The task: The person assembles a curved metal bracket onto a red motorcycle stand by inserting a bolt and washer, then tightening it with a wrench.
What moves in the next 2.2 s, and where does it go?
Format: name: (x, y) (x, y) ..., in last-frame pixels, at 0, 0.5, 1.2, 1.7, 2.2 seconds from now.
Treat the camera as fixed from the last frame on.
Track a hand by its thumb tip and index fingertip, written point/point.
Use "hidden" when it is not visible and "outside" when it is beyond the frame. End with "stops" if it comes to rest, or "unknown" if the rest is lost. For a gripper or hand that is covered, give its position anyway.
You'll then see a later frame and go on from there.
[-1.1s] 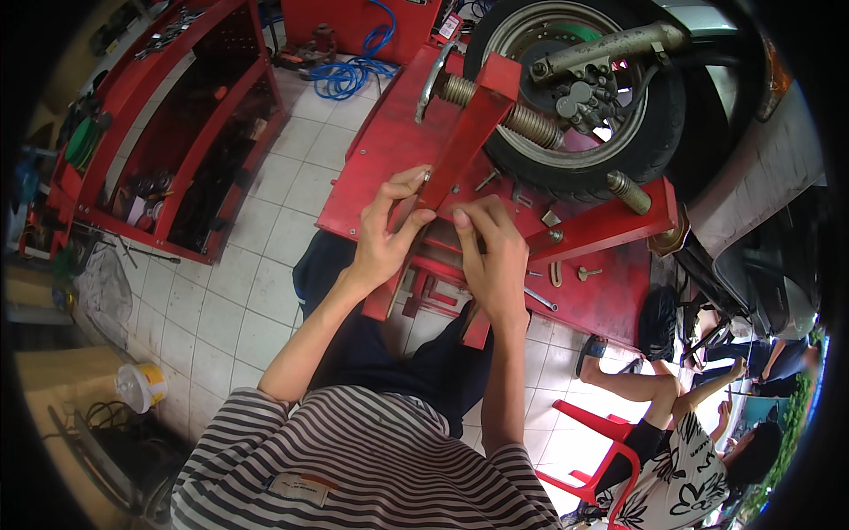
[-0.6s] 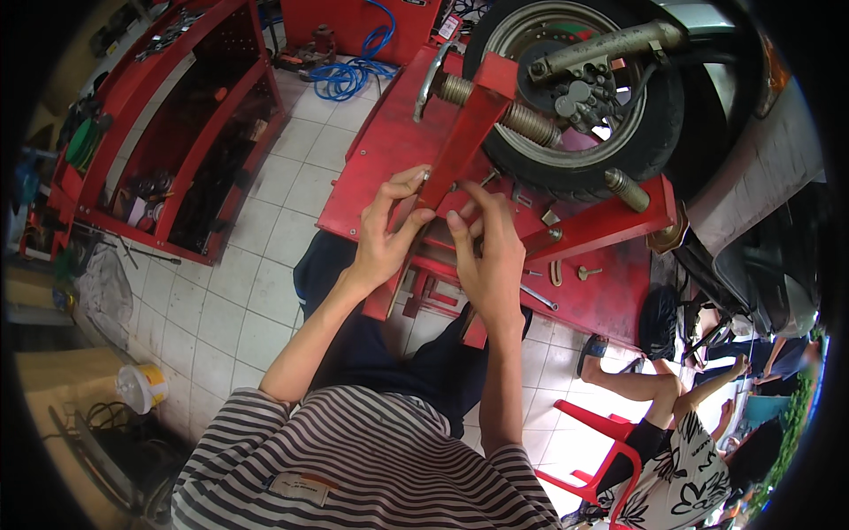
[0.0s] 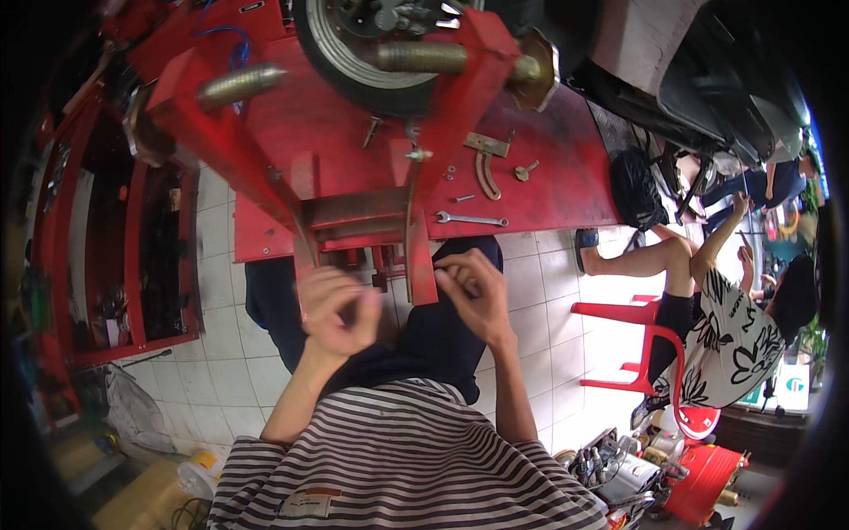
silver combination wrench: (472, 220) (483, 219) (514, 204) (565, 180) (515, 289)
left hand: (374, 285)/(358, 279) (445, 225)/(461, 203) (496, 207)/(489, 209) (549, 180)/(543, 176) (473, 311)/(467, 291)
right hand: (444, 275)/(446, 262) (509, 226)/(516, 223) (531, 206)/(530, 207) (572, 186)/(562, 175) (509, 290)/(503, 281)

